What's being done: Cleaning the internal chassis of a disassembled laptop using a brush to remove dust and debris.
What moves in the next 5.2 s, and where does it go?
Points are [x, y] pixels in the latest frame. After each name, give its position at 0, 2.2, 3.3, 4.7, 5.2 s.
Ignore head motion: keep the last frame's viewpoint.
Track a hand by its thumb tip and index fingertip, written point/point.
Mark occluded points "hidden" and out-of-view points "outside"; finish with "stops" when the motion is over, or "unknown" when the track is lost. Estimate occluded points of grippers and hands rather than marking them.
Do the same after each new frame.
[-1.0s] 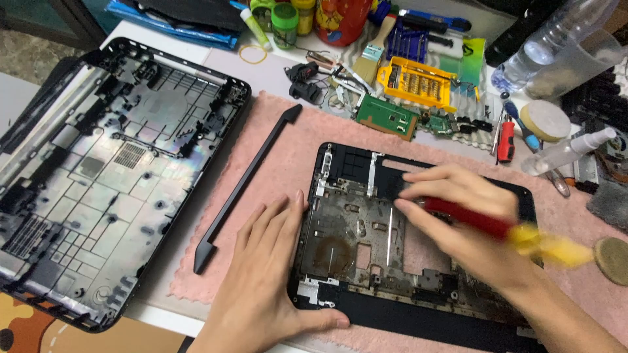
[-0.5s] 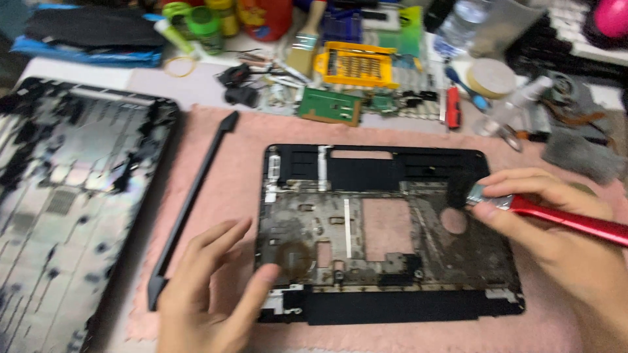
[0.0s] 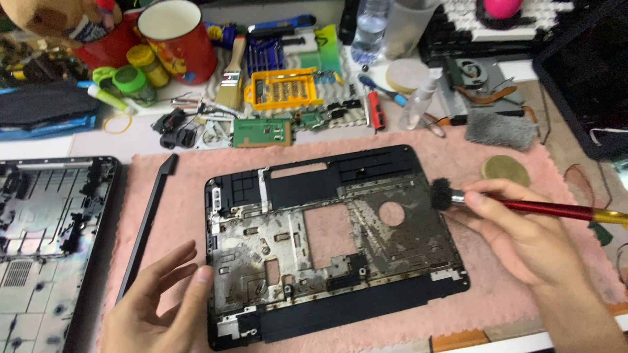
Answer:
black laptop palmrest chassis with metal plate: [329, 240] [265, 195] hidden hidden hidden
brush with red and gold handle: [545, 208] [516, 235] [501, 224] [472, 218] [471, 231]
left hand: [207, 270]/[195, 245] [179, 269]/[211, 283] unknown
right hand: [474, 201]/[467, 191] [433, 221]/[463, 195] [421, 209]/[426, 209] [401, 214]/[397, 215] [411, 210]/[409, 207]

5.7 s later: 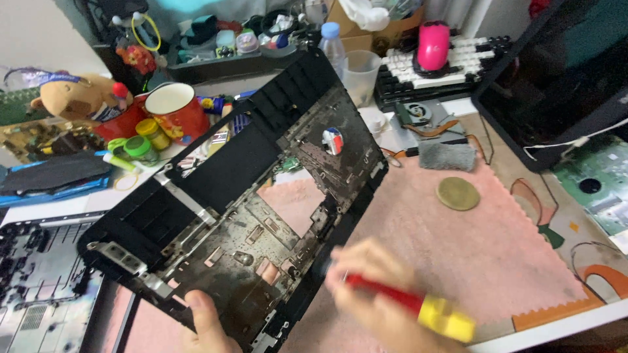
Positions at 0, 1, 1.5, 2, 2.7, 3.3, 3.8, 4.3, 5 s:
black laptop palmrest chassis with metal plate: hidden [242, 220] [243, 219] [238, 226] [236, 222] [243, 223] [264, 231] [247, 254] [262, 266]
brush with red and gold handle: [397, 296] [380, 280] [370, 309] [368, 303] [389, 288] [388, 238] [420, 222] [431, 222] [446, 215]
right hand: [339, 266]/[339, 267] [309, 289]/[309, 299] [305, 308]/[297, 304] [298, 303]/[295, 302] [318, 272]/[317, 270] [315, 252]/[317, 252] [355, 225]/[354, 224] [367, 225]/[365, 221] [403, 225]/[407, 223]

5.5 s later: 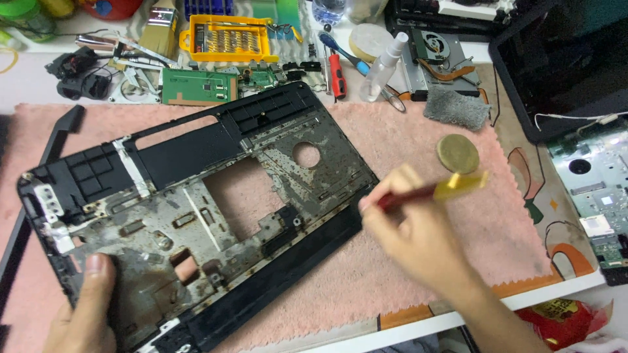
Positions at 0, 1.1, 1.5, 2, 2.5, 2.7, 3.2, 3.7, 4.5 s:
brush with red and gold handle: [420, 195] [419, 219] [360, 224] [366, 214] [383, 228] [385, 233] [431, 220] [448, 225] [469, 235]
left hand: [98, 257]/[122, 254] [263, 274]/[242, 214] [307, 252]/[301, 180] [307, 251]/[297, 188] [307, 258]/[290, 185] [308, 258]/[290, 183] [308, 262]/[287, 182] stops
right hand: [365, 208]/[372, 213] [362, 222]/[352, 210] [339, 223]/[348, 230] [345, 222]/[351, 230] [347, 234]/[341, 235] [344, 237]/[341, 235] [364, 222]/[356, 216] [389, 216]/[378, 214] [398, 220]/[384, 217]

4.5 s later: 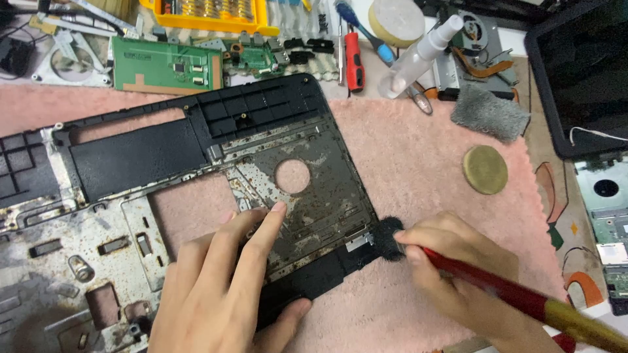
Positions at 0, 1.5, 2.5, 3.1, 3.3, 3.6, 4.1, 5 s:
black laptop palmrest chassis with metal plate: [172, 221] [172, 221] [187, 232] [196, 233] [195, 232] [187, 237] stops
brush with red and gold handle: [500, 287] [440, 336] [481, 274] [493, 180] [425, 192] [462, 162] [414, 170] [349, 102]
left hand: [303, 302]/[279, 204] [302, 302]/[286, 209] [275, 309]/[231, 225] [254, 325]/[214, 270] [259, 323]/[216, 270] [260, 323]/[215, 274] [246, 307]/[214, 275] [223, 271]/[220, 271]
right hand: [412, 255]/[395, 248] [395, 284]/[395, 271] [388, 254]/[385, 224] [412, 191]/[404, 187] [335, 209]/[327, 203] [382, 183]/[374, 176] [339, 191]/[330, 183] [282, 141]/[283, 142]

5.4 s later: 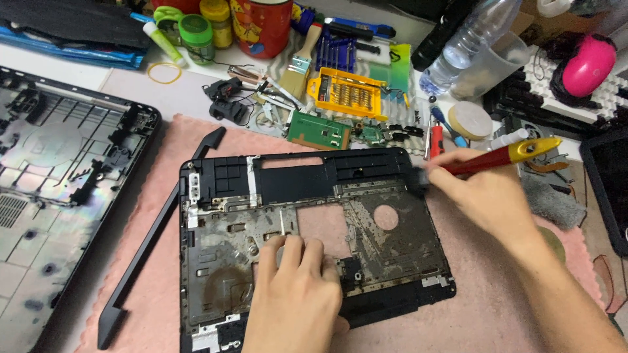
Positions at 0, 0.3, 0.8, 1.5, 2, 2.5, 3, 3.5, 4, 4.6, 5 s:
black laptop palmrest chassis with metal plate: [316, 245] [316, 245] [316, 245] [318, 245] [370, 263] [369, 285] [363, 307] [354, 295] [362, 276] [350, 272] [346, 258]
brush with red and gold handle: [483, 163] [530, 199] [522, 256] [584, 279] [603, 283] [609, 287] [607, 286] [598, 288] [596, 288] [577, 239] [507, 220]
left hand: [326, 279]/[318, 277] [330, 315]/[318, 269] [326, 329]/[319, 257] [339, 346]/[330, 269] outside/[372, 294] [460, 265]/[378, 266] [412, 224]/[368, 283] [361, 282]/[424, 230] [366, 276]/[401, 208] [361, 248]/[367, 181] [365, 237]/[366, 186]
right hand: [431, 175]/[425, 175] [458, 186]/[453, 179] [464, 258]/[456, 259] [523, 251]/[514, 241] [552, 251]/[540, 244] [557, 254]/[545, 246] [555, 255]/[544, 247] [540, 256]/[529, 248] [546, 259]/[533, 251] [503, 221]/[495, 212] [446, 207]/[445, 206]

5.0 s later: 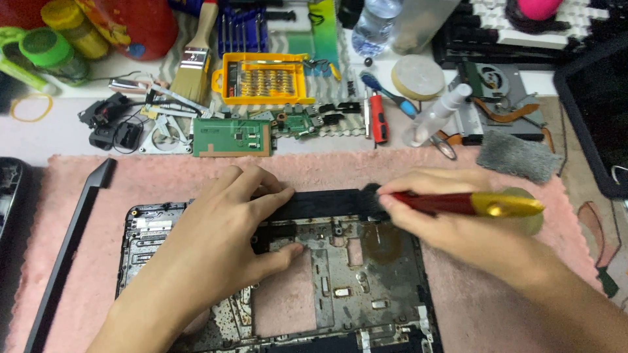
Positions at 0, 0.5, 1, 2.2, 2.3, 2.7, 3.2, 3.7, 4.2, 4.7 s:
brush with red and gold handle: [453, 203] [454, 242] [466, 232] [486, 227] [491, 226] [454, 185] [407, 174] [414, 172] [420, 180] [481, 189]
right hand: [384, 199]/[384, 198] [386, 216]/[375, 201] [391, 225]/[378, 206] [422, 231]/[400, 213] [424, 230]/[405, 213] [399, 207]/[385, 199] [368, 200]/[358, 195] [379, 195]/[376, 196] [386, 201]/[385, 199] [416, 206]/[415, 206]

